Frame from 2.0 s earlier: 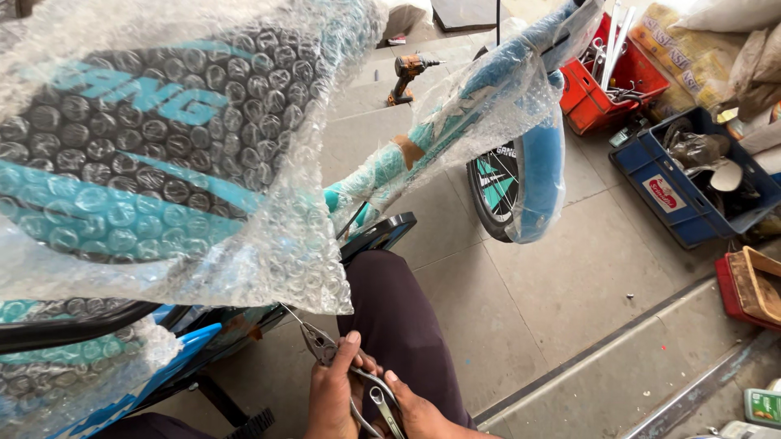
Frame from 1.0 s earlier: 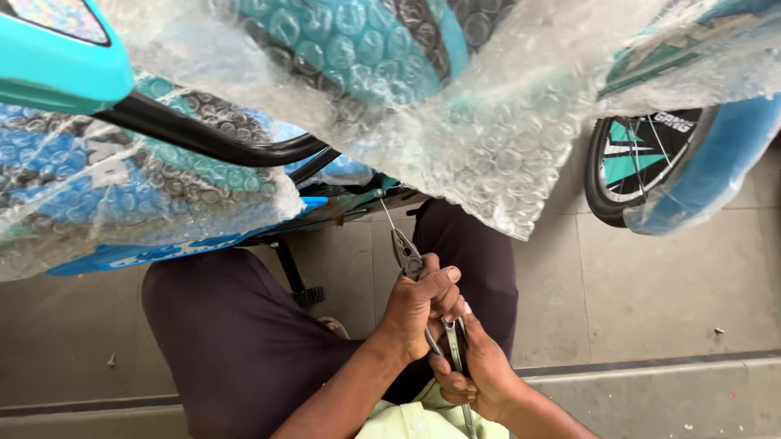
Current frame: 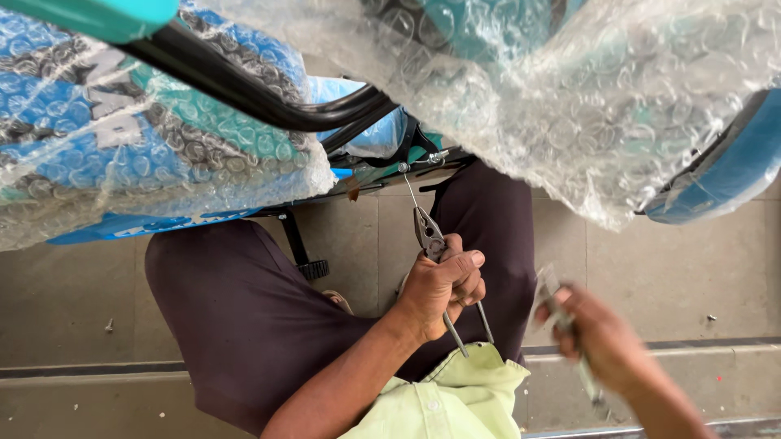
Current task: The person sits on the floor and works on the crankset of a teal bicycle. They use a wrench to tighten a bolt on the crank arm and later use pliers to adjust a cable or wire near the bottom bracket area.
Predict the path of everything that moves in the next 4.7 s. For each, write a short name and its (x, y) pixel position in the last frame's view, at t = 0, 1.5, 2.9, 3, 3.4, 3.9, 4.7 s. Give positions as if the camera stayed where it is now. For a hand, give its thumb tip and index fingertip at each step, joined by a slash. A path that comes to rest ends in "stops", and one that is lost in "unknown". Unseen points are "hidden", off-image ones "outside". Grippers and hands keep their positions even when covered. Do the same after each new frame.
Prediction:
silver ring wrench: (571, 335) hidden (480, 207) (462, 227) (384, 233) (363, 211) (351, 196)
left hand: (479, 258)/(441, 269) (489, 262)/(447, 272) (487, 258)/(448, 270) (485, 256)/(454, 267) (481, 256)/(465, 264) (482, 256)/(457, 264) (486, 257)/(456, 271)
right hand: (562, 294)/(540, 303) (496, 159)/(448, 129) (443, 191)/(478, 223) (428, 202)/(451, 237) (382, 216)/(369, 234) (355, 206)/(344, 209) (370, 176)/(358, 168)

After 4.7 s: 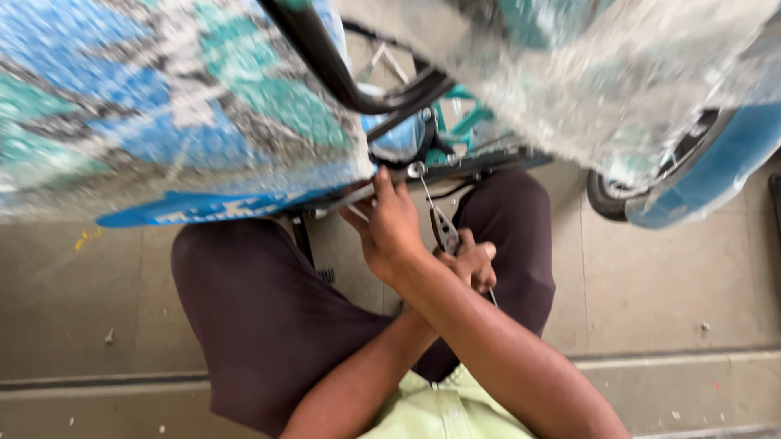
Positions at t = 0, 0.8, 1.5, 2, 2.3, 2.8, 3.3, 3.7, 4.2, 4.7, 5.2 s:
silver ring wrench: (366, 191) (373, 185) (487, 286) (506, 203) (504, 189) (508, 166) (476, 222) (394, 229) (371, 200) (356, 223) (484, 210)
left hand: (492, 246)/(464, 259) (499, 244)/(466, 255) (482, 231)/(478, 244) (500, 244)/(466, 256) (499, 244)/(465, 256) (498, 244)/(463, 255) (494, 240)/(486, 238) (492, 245)/(481, 248) (495, 246)/(475, 254) (498, 239)/(466, 252) (495, 245)/(467, 256)
right hand: (384, 172)/(372, 166) (407, 160)/(385, 165) (467, 227)/(456, 268) (463, 183)/(467, 212) (457, 171)/(460, 200) (453, 161)/(467, 187) (446, 186)/(441, 222) (390, 217)/(371, 226) (366, 195)/(357, 198) (348, 224)/(336, 225) (448, 183)/(456, 223)

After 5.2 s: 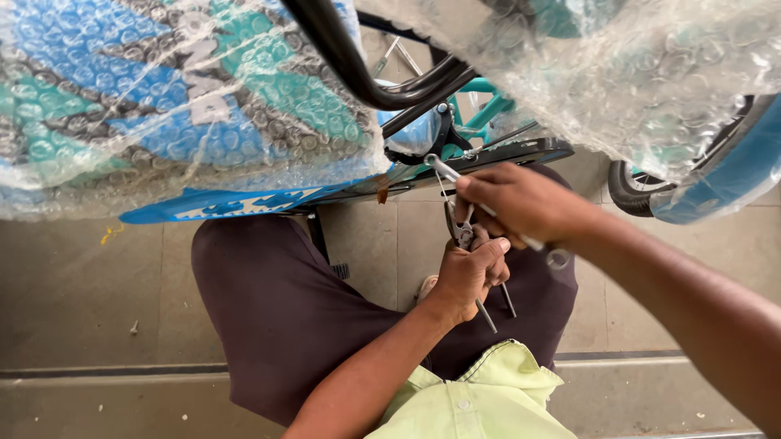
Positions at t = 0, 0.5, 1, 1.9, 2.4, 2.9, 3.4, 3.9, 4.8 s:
silver ring wrench: (494, 209) (499, 203) (499, 210) (498, 207) (444, 231) (416, 230) (389, 213) (452, 228) (515, 195)
left hand: (506, 244)/(477, 255) (502, 245)/(475, 253) (502, 246)/(490, 252) (503, 238)/(495, 245) (494, 242)/(496, 245) (506, 238)/(485, 242) (502, 241)/(486, 240) (498, 241)/(490, 218) (507, 241)/(476, 251)
right hand: (457, 181)/(465, 222) (457, 180)/(476, 220) (463, 181)/(461, 216) (456, 178)/(449, 203) (440, 197)/(420, 200) (402, 219)/(399, 210) (386, 214)/(381, 208) (426, 190)/(410, 212) (456, 170)/(462, 211)

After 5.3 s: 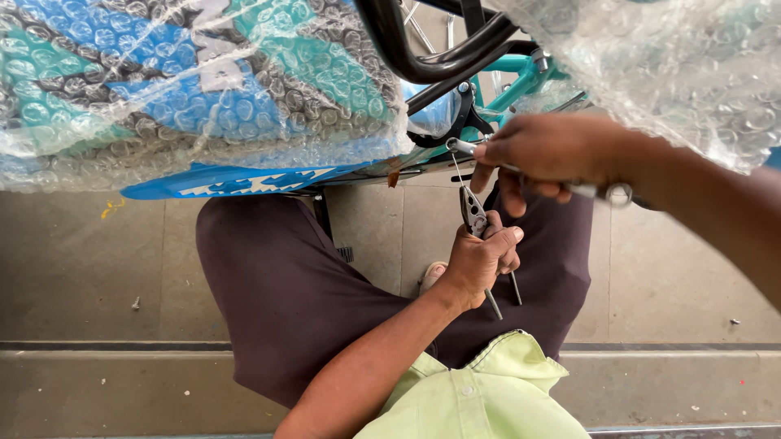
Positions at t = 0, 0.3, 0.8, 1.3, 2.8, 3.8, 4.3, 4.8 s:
metal pliers: (483, 240) (481, 243) (482, 243) (477, 234) (482, 248) (482, 239) (477, 243) (470, 252)
silver ring wrench: (537, 169) (515, 198) (497, 211) (422, 218) (460, 243) (524, 188) (506, 208) (461, 228)
left hand: (521, 231)/(485, 240) (517, 227)/(501, 231) (516, 221)/(503, 204) (515, 228)/(493, 238) (514, 238)/(506, 245) (519, 224)/(500, 234) (507, 213)/(508, 227) (507, 235)/(490, 237)
right hand: (471, 151)/(481, 192) (466, 163)/(463, 198) (468, 168)/(452, 198) (427, 183)/(404, 187) (436, 210)/(419, 235) (478, 164)/(474, 194) (467, 177)/(459, 198) (447, 191)/(432, 199)

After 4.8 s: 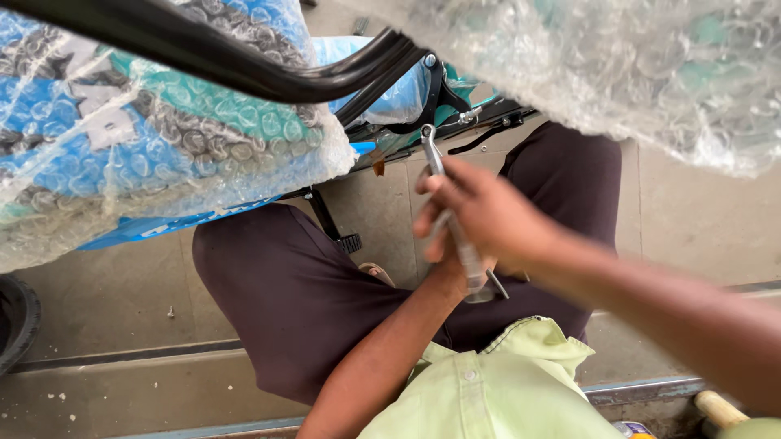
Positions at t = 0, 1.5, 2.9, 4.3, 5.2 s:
metal pliers: (475, 234) (478, 221) (475, 204) (477, 217) (484, 216)
silver ring wrench: (454, 213) (504, 192) (388, 242) (552, 124) (445, 210)
left hand: (512, 211)/(494, 216) (509, 199)/(505, 208) (510, 189)/(488, 199) (516, 213)/(476, 223) (506, 192)/(499, 199)
right hand: (433, 176)/(420, 186) (453, 150)/(457, 187) (373, 226)/(381, 233) (447, 119)/(496, 153) (420, 149)/(416, 176)

